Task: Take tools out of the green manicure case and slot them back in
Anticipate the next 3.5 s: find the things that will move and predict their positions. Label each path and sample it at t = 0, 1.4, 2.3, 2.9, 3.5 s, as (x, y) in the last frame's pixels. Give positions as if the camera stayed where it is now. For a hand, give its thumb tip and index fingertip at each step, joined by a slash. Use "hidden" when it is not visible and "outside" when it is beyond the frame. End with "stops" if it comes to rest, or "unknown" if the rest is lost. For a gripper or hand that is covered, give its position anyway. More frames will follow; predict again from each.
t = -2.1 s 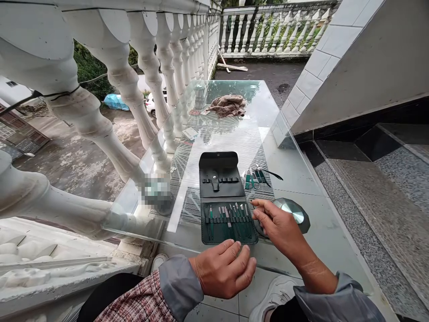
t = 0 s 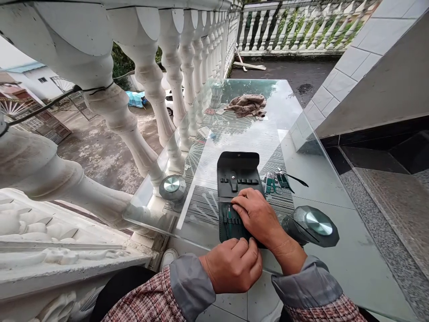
slim green manicure pick: (234, 211) (242, 218) hidden hidden hidden
slim green manicure tool: hidden (292, 217) (238, 206) (233, 204) (230, 212)
right hand: (237, 203)/(231, 204) (295, 217)/(297, 223) (238, 195)/(239, 189) (233, 199)/(229, 193) (232, 206)/(227, 203)

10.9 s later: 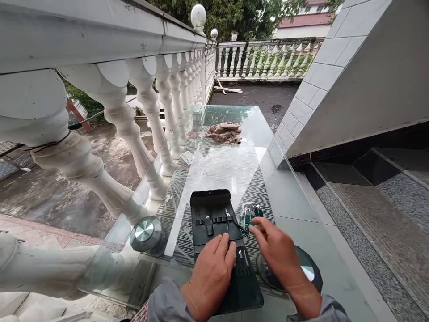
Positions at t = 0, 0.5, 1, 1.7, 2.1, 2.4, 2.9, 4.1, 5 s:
dark green manicure case: (219, 243) (217, 250) (218, 260) (219, 267) (221, 280) (221, 281) (221, 284) (218, 288) (219, 287)
dark-handled cuticle nipper: (233, 224) (233, 224) (232, 237) (236, 254) stops
green nail clipper: (248, 216) (248, 216) (248, 216) (255, 222) (257, 226) (256, 227) (251, 232) (225, 236) (210, 256)
left hand: (231, 259)/(235, 245) (234, 269)/(238, 253) (238, 286)/(237, 264) (237, 288)/(240, 266) (236, 297)/(240, 283) (239, 293)/(236, 289) (233, 287)/(235, 288) (241, 302)/(239, 289) outside/(243, 294)
right hand: (253, 226)/(251, 223) (251, 226)/(245, 221) (244, 244)/(245, 247) (253, 226)/(252, 216) (256, 229)/(254, 220) (255, 231)/(253, 222) (249, 229)/(245, 219) (224, 239)/(227, 227) (209, 245)/(205, 246)

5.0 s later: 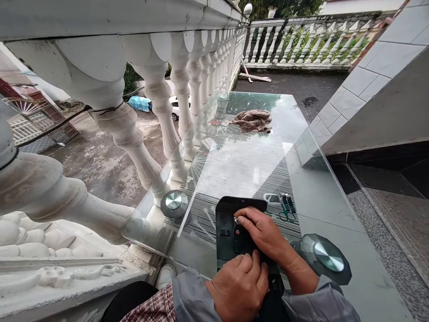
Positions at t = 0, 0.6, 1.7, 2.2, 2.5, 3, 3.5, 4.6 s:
green nail clipper: (291, 204) (291, 204) (296, 207) (302, 210) (263, 227) (258, 219) (256, 224) (258, 241)
right hand: (239, 217)/(233, 218) (241, 216)/(234, 229) (295, 213)/(291, 212) (302, 214)/(298, 204) (269, 228)/(262, 216) (257, 218)/(253, 207) (256, 216)/(251, 211) (280, 207)/(274, 207)

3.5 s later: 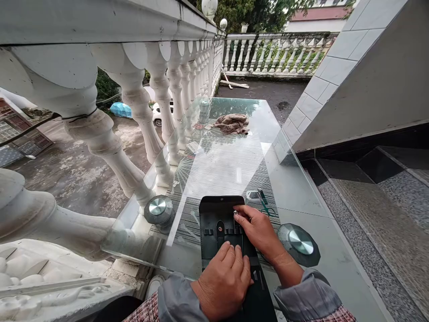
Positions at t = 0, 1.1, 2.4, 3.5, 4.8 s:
green nail clipper: (237, 221) (238, 237) stops
green nail clipper: (263, 197) (260, 194) (233, 220) (231, 228) (231, 236)
left hand: (254, 280)/(250, 258) (252, 282)/(249, 259) (254, 284)/(250, 259) (254, 284)/(250, 259) (256, 289)/(251, 261)
right hand: (237, 214)/(232, 209) (255, 203)/(251, 203) (233, 214)/(230, 207) (229, 211)/(230, 223) (270, 219)/(270, 220)

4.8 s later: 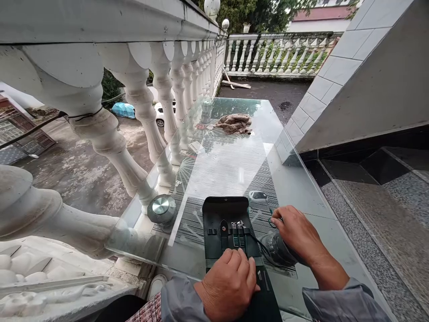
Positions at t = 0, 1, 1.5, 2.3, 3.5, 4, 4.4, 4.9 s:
dark green manicure case: (233, 256) (234, 257) (235, 259) (235, 268) stops
small green scissors: (273, 217) (283, 229) (289, 236) (248, 286) (236, 257) (237, 257) (234, 257) (233, 255)
left hand: (261, 289)/(256, 261) (260, 288)/(255, 262) (259, 291)/(255, 264) (237, 274)/(237, 265) (239, 281)/(229, 284) (237, 278)/(228, 285) (237, 282)/(228, 285) (237, 284)/(228, 287)
right hand: (274, 219)/(274, 220) (282, 223)/(284, 227) (289, 235)/(289, 240) (264, 297)/(256, 295) (245, 281)/(239, 281) (243, 278)/(238, 279) (244, 271)/(235, 269) (245, 260)/(235, 258)

